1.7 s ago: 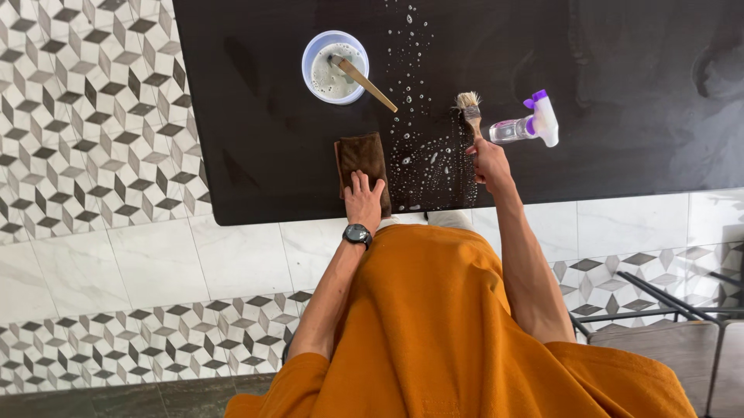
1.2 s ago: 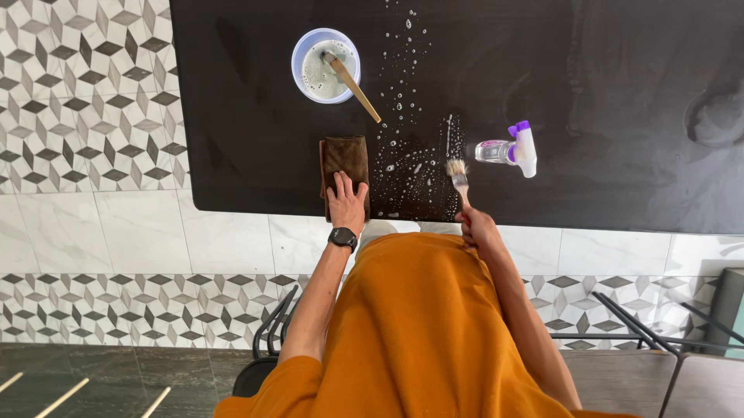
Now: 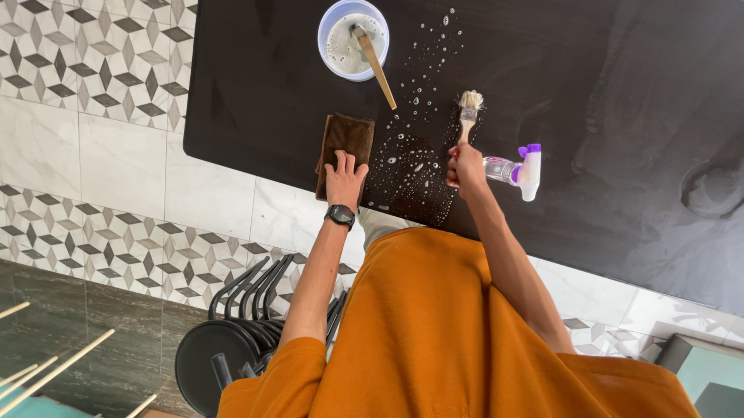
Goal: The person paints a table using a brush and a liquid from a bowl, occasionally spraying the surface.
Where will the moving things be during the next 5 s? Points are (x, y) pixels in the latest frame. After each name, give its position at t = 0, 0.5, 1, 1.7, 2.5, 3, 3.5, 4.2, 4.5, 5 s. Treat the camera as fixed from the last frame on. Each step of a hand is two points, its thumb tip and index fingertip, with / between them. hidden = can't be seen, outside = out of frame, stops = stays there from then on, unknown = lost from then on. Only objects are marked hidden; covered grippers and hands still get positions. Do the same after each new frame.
wooden-handled paintbrush with pale bristles: (467, 120) (456, 150) (441, 164) (437, 151) (422, 160) (430, 127) (398, 195) (392, 180) (392, 171) (405, 151)
left hand: (346, 192)/(356, 169) (347, 185)/(356, 167) (348, 181)/(357, 165) (349, 182)/(358, 165) (347, 177)/(360, 165) (350, 189)/(365, 173) (343, 205)/(359, 174) (344, 214)/(358, 176) stops
right hand: (461, 146)/(453, 156) (458, 177)/(452, 185) (443, 193)/(438, 201) (441, 175)/(433, 186) (425, 189)/(417, 199) (428, 152)/(417, 164) (400, 222)/(391, 232) (396, 205)/(382, 216) (394, 195)/(382, 205) (404, 178)/(390, 187)

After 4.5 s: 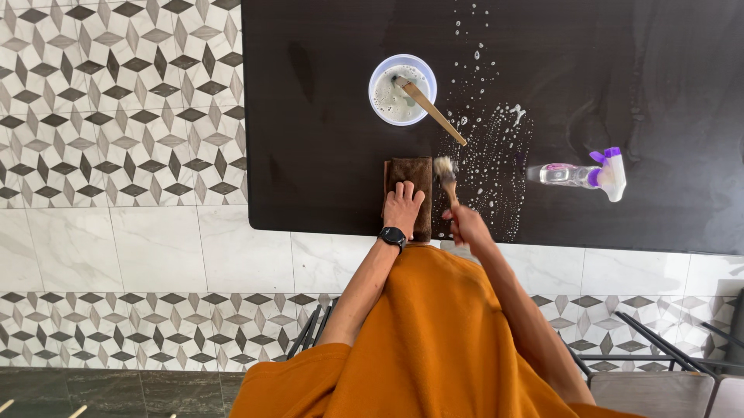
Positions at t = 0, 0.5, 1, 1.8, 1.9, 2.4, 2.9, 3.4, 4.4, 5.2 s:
wooden-handled paintbrush with pale bristles: (449, 185) (459, 163) (469, 190) (471, 211) (471, 190) (472, 175) (470, 198) (493, 128) (463, 208) (455, 190)
clear spray bottle with white and purple head: (587, 176) (587, 176) (587, 176) (587, 176) (587, 176) (587, 176) (575, 150) (463, 176) (397, 180) (396, 186)
left hand: (406, 235)/(414, 196) (408, 233)/(417, 195) (406, 234)/(414, 194) (388, 223)/(399, 190) (387, 213)/(399, 186) (456, 189)/(442, 169) (565, 163)/(552, 118) (450, 165)/(420, 143) (391, 169)/(362, 155) (394, 172)/(368, 154)
right hand: (457, 206)/(446, 219) (464, 188)/(451, 199) (477, 214)/(463, 222) (485, 234)/(473, 243) (485, 212)/(474, 223) (483, 199)/(474, 213) (503, 221)/(498, 226) (509, 140)/(511, 148) (489, 205)/(476, 200) (484, 185)/(473, 180)

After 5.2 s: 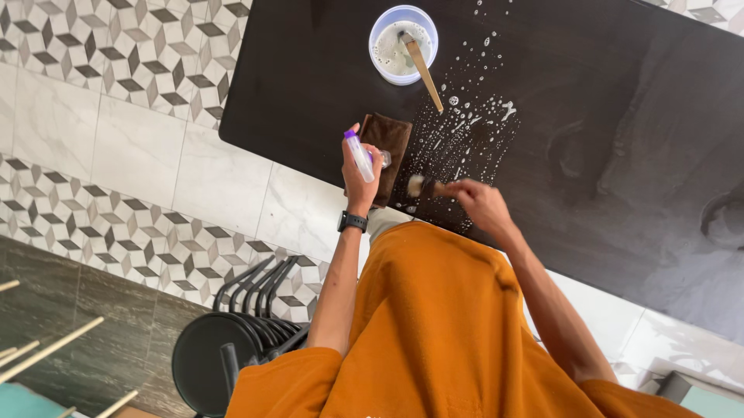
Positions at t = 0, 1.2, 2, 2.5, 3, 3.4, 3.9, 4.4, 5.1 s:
wooden-handled paintbrush with pale bristles: (432, 188) (410, 217) (456, 236) (423, 230) (413, 223) (456, 244) (475, 206) (476, 205) (516, 146)
clear spray bottle with white and purple head: (365, 158) (366, 164) (367, 167) (368, 167) (368, 167) (370, 166) (374, 168) (391, 163) (409, 193)
left hand: (377, 150)/(356, 124) (385, 166)/(375, 132) (384, 168)/(376, 135) (385, 167)/(377, 135) (385, 168)/(377, 135) (387, 165)/(379, 134) (390, 169)/(382, 136) (402, 160)/(394, 127) (415, 186)/(397, 158)
right hand: (461, 191)/(453, 184) (422, 236)/(425, 229) (457, 263)/(458, 256) (432, 255)/(432, 248) (423, 246)/(424, 239) (455, 269)/(457, 262) (478, 227)/(480, 224) (492, 224)/(492, 219) (540, 158)/(538, 152)

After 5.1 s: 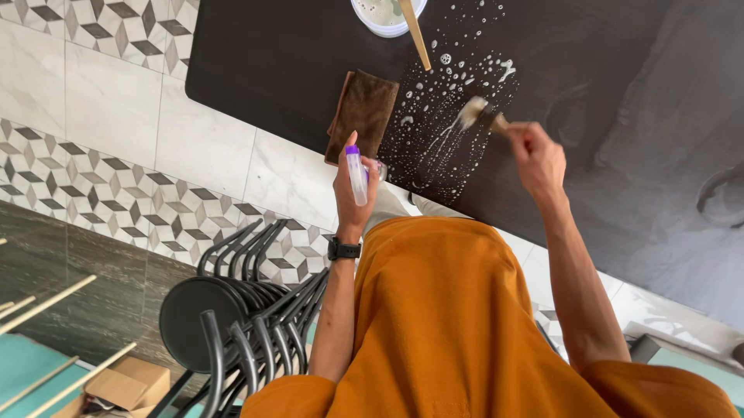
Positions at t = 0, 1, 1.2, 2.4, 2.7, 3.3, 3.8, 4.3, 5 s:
wooden-handled paintbrush with pale bristles: (491, 120) (477, 169) (474, 179) (468, 146) (471, 154) (459, 183) (460, 142) (469, 100) (452, 111)
clear spray bottle with white and purple head: (360, 176) (402, 193) (403, 193) (405, 194) (407, 192) (407, 196) (390, 191) (366, 171) (364, 137)
left hand: (374, 165)/(353, 133) (412, 191)/(405, 165) (411, 191)/(406, 166) (416, 186)/(413, 170) (420, 187)/(414, 167) (418, 190)/(412, 169) (403, 186)/(395, 164) (382, 167)/(377, 146) (382, 140)/(377, 111)
right hand: (515, 134)/(514, 127) (508, 175)/(501, 165) (507, 182)/(499, 173) (490, 163)/(488, 156) (498, 162)/(493, 154) (489, 190)/(481, 181) (481, 156)/(480, 150) (484, 116)/(487, 111) (464, 129)/(468, 126)

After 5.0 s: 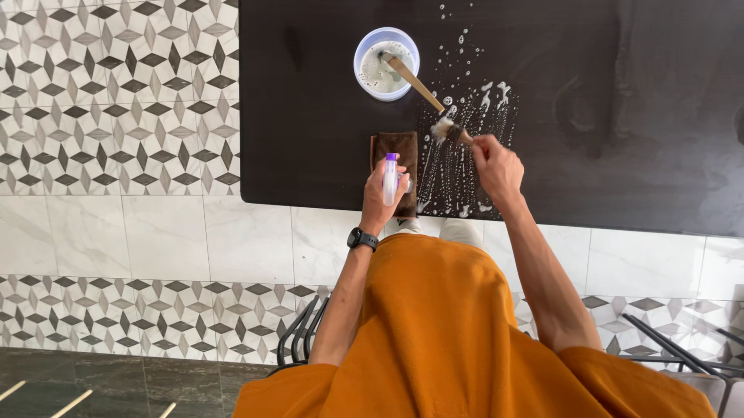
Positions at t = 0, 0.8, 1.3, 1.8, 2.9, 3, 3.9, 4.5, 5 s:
wooden-handled paintbrush with pale bristles: (458, 136) (438, 146) (443, 221) (456, 167) (493, 204) (460, 203) (499, 209) (488, 219) (493, 229)
right hand: (474, 147)/(476, 143) (449, 157)/(456, 160) (455, 232)/(459, 231) (463, 183)/(467, 186) (497, 222)/(501, 222) (471, 226)/(474, 224) (506, 226)/(510, 225) (498, 241)/(503, 237) (503, 247)/(508, 244)

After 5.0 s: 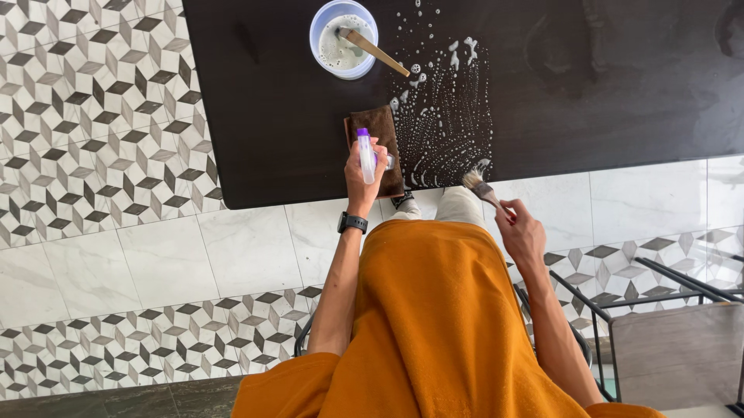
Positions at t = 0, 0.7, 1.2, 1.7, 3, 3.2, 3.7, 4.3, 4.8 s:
wooden-handled paintbrush with pale bristles: (486, 193) (465, 171) (460, 157) (469, 135) (462, 104) (454, 83) (463, 100) (472, 89) (477, 141)
clear spray bottle with white and purple head: (370, 157) (381, 154) (392, 140) (392, 125) (393, 117) (395, 118) (398, 120) (401, 115) (408, 121)
left hand: (385, 152)/(377, 142) (397, 148)/(382, 143) (409, 133)/(392, 137) (406, 117)/(391, 115) (410, 110)/(397, 111) (410, 111)/(396, 111) (412, 114)/(397, 113) (416, 112)/(405, 118) (424, 120)/(404, 115)
right hand: (499, 209)/(504, 206) (483, 178)/(486, 173) (483, 156)/(483, 149) (491, 130)/(492, 123) (484, 101)/(480, 94) (474, 86)/(473, 80) (485, 96)/(481, 90) (496, 84)/(493, 78) (503, 138)/(498, 131)

